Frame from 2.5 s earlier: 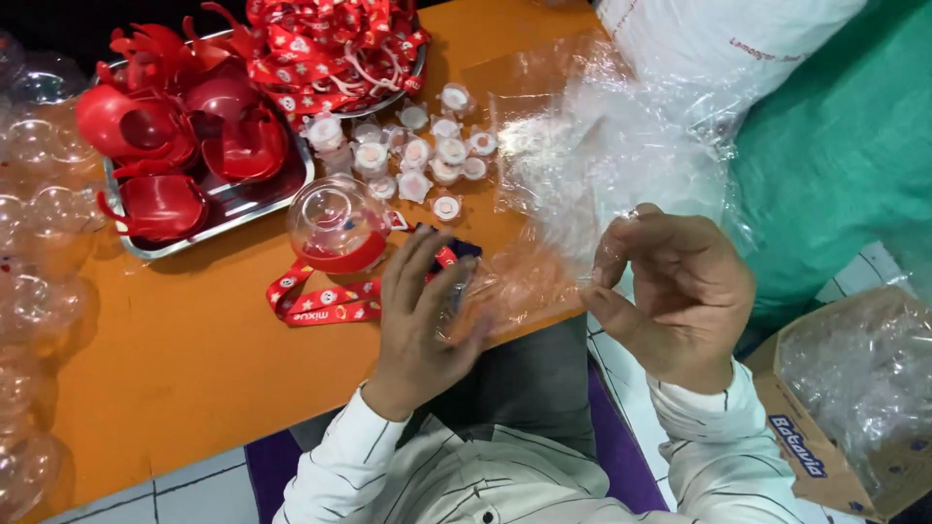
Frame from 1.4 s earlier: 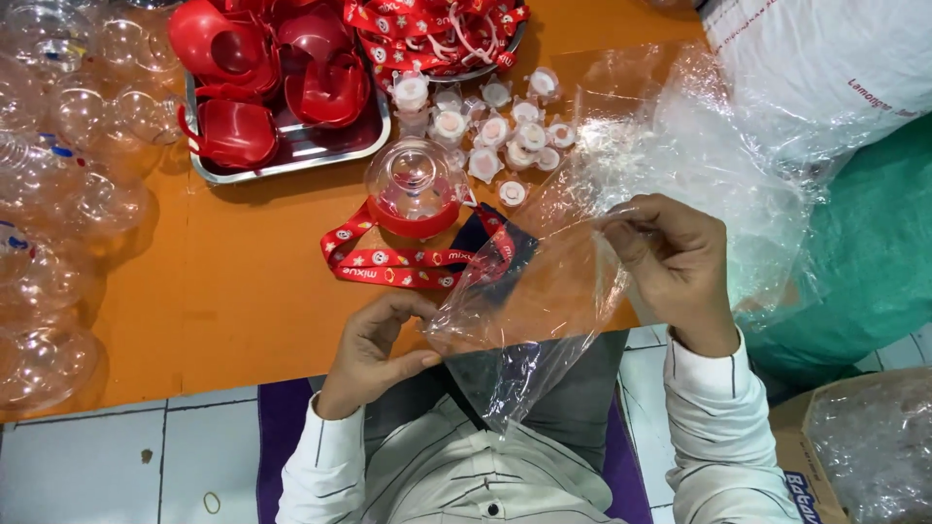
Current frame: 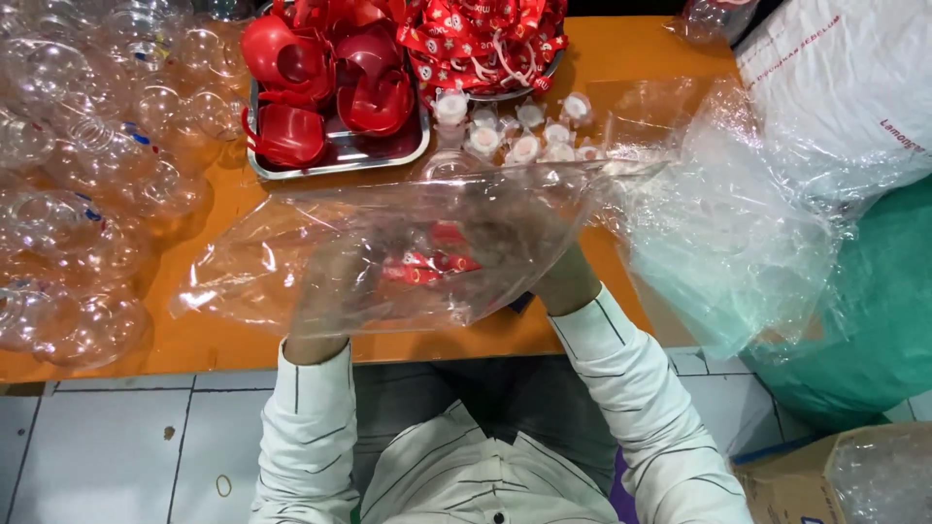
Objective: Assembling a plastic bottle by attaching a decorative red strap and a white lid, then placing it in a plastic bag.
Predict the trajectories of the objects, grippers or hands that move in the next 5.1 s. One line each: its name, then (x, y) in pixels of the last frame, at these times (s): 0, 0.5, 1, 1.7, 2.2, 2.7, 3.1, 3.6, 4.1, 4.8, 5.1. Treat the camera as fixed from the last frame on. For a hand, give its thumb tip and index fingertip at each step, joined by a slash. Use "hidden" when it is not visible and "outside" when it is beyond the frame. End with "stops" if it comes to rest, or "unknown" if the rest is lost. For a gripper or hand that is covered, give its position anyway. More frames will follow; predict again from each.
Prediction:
clear plastic bag: (422, 245) (428, 276) (427, 242) (469, 109) (496, 96) (504, 112) (495, 118) (486, 115) (472, 123) (454, 136) (450, 141)
left hand: (396, 302)/(375, 236) (397, 177)/(407, 153) (405, 164)/(389, 142) (411, 144)/(410, 136) (386, 192)/(407, 110) (473, 232)/(415, 134) (476, 223)/(410, 140) (454, 228)/(406, 147) (460, 242)/(384, 133) (471, 247)/(411, 153) (472, 241)/(424, 159)
right hand: (536, 200)/(504, 222) (491, 175)/(481, 151) (473, 154)/(478, 135) (470, 152)/(476, 142) (453, 154)/(456, 144) (511, 146)/(483, 148) (450, 223)/(495, 135) (440, 227)/(503, 115) (419, 242)/(460, 138) (430, 244)/(462, 140) (424, 222)/(449, 157)

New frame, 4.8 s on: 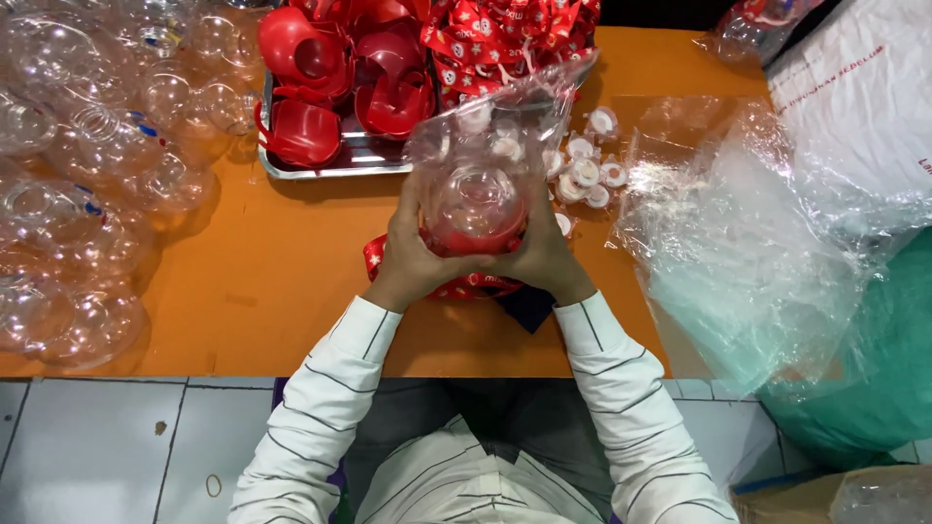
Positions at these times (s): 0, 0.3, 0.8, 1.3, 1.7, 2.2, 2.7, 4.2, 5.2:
clear plastic bag: (488, 153) (483, 157) (402, 130) (390, 130) (370, 135) (393, 123) (336, 124) (383, 147) (390, 154)
clear bottle with red collar and white lid: (475, 208) (474, 201) (431, 200) (426, 202) (430, 189) (441, 186) (410, 186) (436, 189) (431, 194)
left hand: (498, 269)/(440, 166) (499, 263)/(452, 173) (398, 192)/(431, 181) (368, 210)/(421, 184) (360, 217)/(396, 163) (420, 235)/(415, 177) (373, 205)/(368, 163) (497, 273)/(460, 261) (445, 271)/(358, 201)
right hand: (457, 265)/(498, 158) (451, 241)/(479, 173) (496, 255)/(504, 146) (434, 259)/(431, 199) (438, 234)/(517, 153) (427, 244)/(519, 150) (420, 256)/(469, 160) (488, 223)/(498, 190) (448, 258)/(489, 206)

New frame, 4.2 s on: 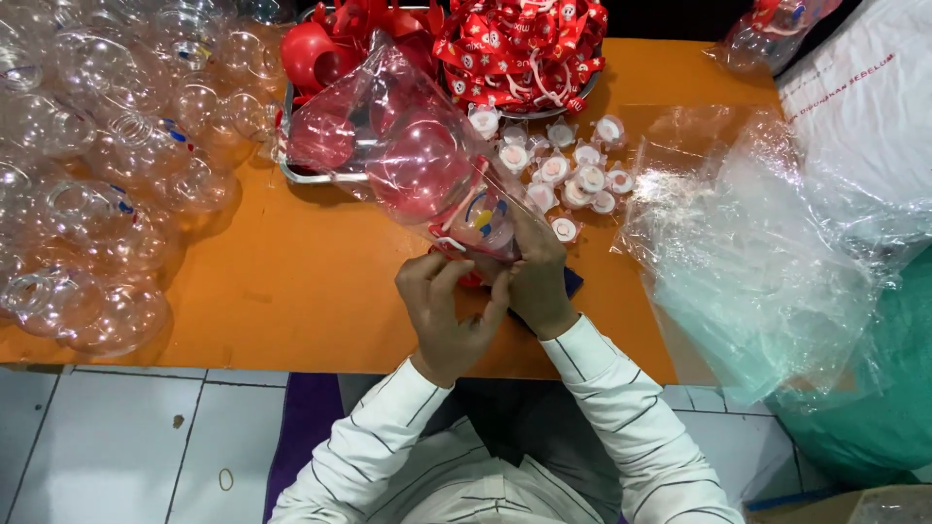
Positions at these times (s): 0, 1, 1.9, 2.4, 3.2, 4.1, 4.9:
clear plastic bag: (400, 153) (406, 160) (429, 175) (437, 174) (443, 251) (415, 230) (413, 266)
clear bottle with red collar and white lid: (449, 192) (442, 198) (442, 199) (450, 192) (447, 251) (413, 255) (413, 269)
red printed strap: (466, 274) (468, 275) (464, 259) (461, 236) (448, 218) (400, 187) (396, 200)
left hand: (505, 275)/(469, 261) (455, 269)/(375, 202) (543, 304)/(497, 288) (522, 269)/(521, 266) (447, 287)/(399, 172) (438, 288)/(367, 209) (389, 248)/(377, 236)
right hand: (498, 226)/(508, 196) (459, 260)/(499, 211) (466, 259)/(498, 214) (516, 235)/(501, 206) (481, 273)/(478, 227) (446, 273)/(462, 186) (409, 249)/(433, 200)

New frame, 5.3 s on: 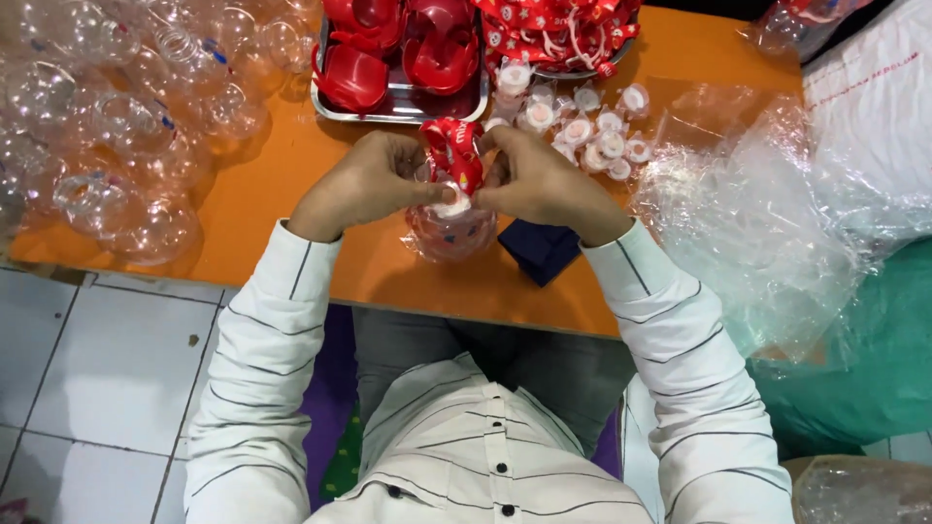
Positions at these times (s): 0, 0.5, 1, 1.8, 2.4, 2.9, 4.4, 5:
clear plastic bag: (450, 218) (431, 214) (424, 167) stops
clear bottle with red collar and white lid: (450, 220) (432, 213) (458, 176) stops
red printed strap: (453, 151) (453, 155) (422, 154) (395, 123) (433, 92) (459, 93) (487, 83) (487, 84)
left hand: (448, 199)/(419, 191) (425, 171)/(414, 177) (392, 171)/(392, 177) (406, 192)/(386, 183) (412, 106)/(388, 50) (453, 124)/(446, 82) (410, 120)/(431, 55) (403, 74)/(434, 58)
right hand: (476, 202)/(476, 161) (459, 209)/(473, 190) (429, 196)/(456, 159) (407, 154)/(412, 141) (441, 141)/(442, 68) (472, 119)/(470, 47) (538, 107)/(537, 58) (541, 130)/(532, 72)

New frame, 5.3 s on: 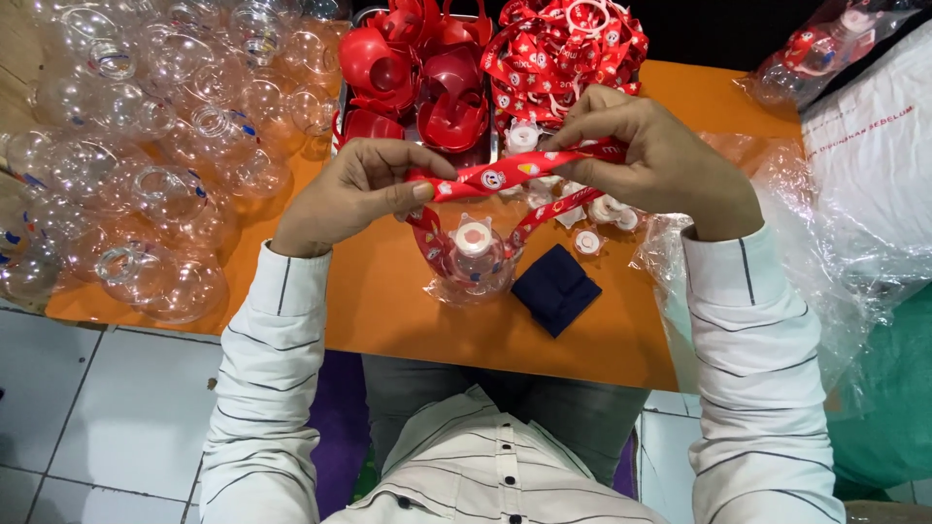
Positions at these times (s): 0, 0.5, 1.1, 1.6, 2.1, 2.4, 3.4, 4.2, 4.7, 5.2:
red printed strap: (498, 175) (501, 137) (502, 97) (482, 113) (479, 123) (481, 123) (494, 123) (485, 135) (497, 132) (482, 136)
left hand: (433, 187)/(453, 178) (444, 174)/(445, 151) (441, 142)/(447, 89) (479, 92)/(488, 70) (443, 86)/(491, 56) (459, 64)/(497, 55) (484, 87)/(509, 55) (466, 60)/(519, 55) (496, 54)/(505, 63) (465, 55)/(453, 61)
right hand: (557, 177)/(543, 159) (571, 140)/(561, 159) (525, 131)/(545, 129) (501, 185)/(523, 181) (528, 145)/(517, 151) (500, 189)/(518, 193) (525, 162)/(536, 146) (511, 166)/(504, 173) (481, 217)/(484, 171) (462, 214)/(489, 193)

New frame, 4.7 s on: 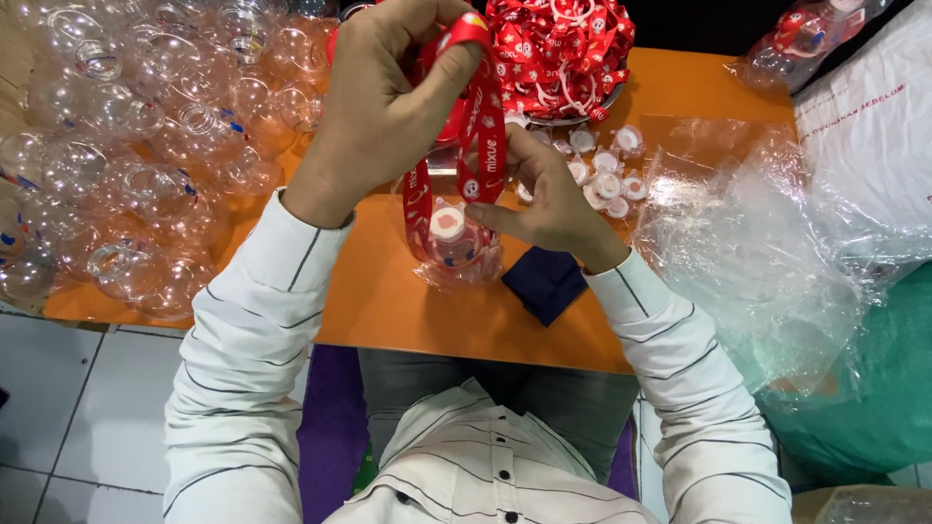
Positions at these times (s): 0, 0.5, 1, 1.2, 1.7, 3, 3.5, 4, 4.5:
red printed strap: (478, 116) (464, 121) (473, 125) (476, 129) (490, 125) (494, 127) (491, 131) (493, 129) (441, 126)
left hand: (470, 36)/(480, 44) (441, 39)/(429, 45) (460, 57)/(462, 43) (468, 42)/(484, 24) (478, 70)/(455, 76) (460, 192)/(478, 142) (488, 186)/(497, 184) (511, 198)/(509, 190) (489, 150)/(489, 177)
right hand: (467, 204)/(469, 158) (449, 202)/(475, 180) (470, 176)/(471, 186) (461, 188)/(457, 185) (449, 176)/(432, 171) (496, 78)/(462, 85) (483, 68)/(467, 90) (500, 68)/(467, 67) (481, 134)/(496, 72)

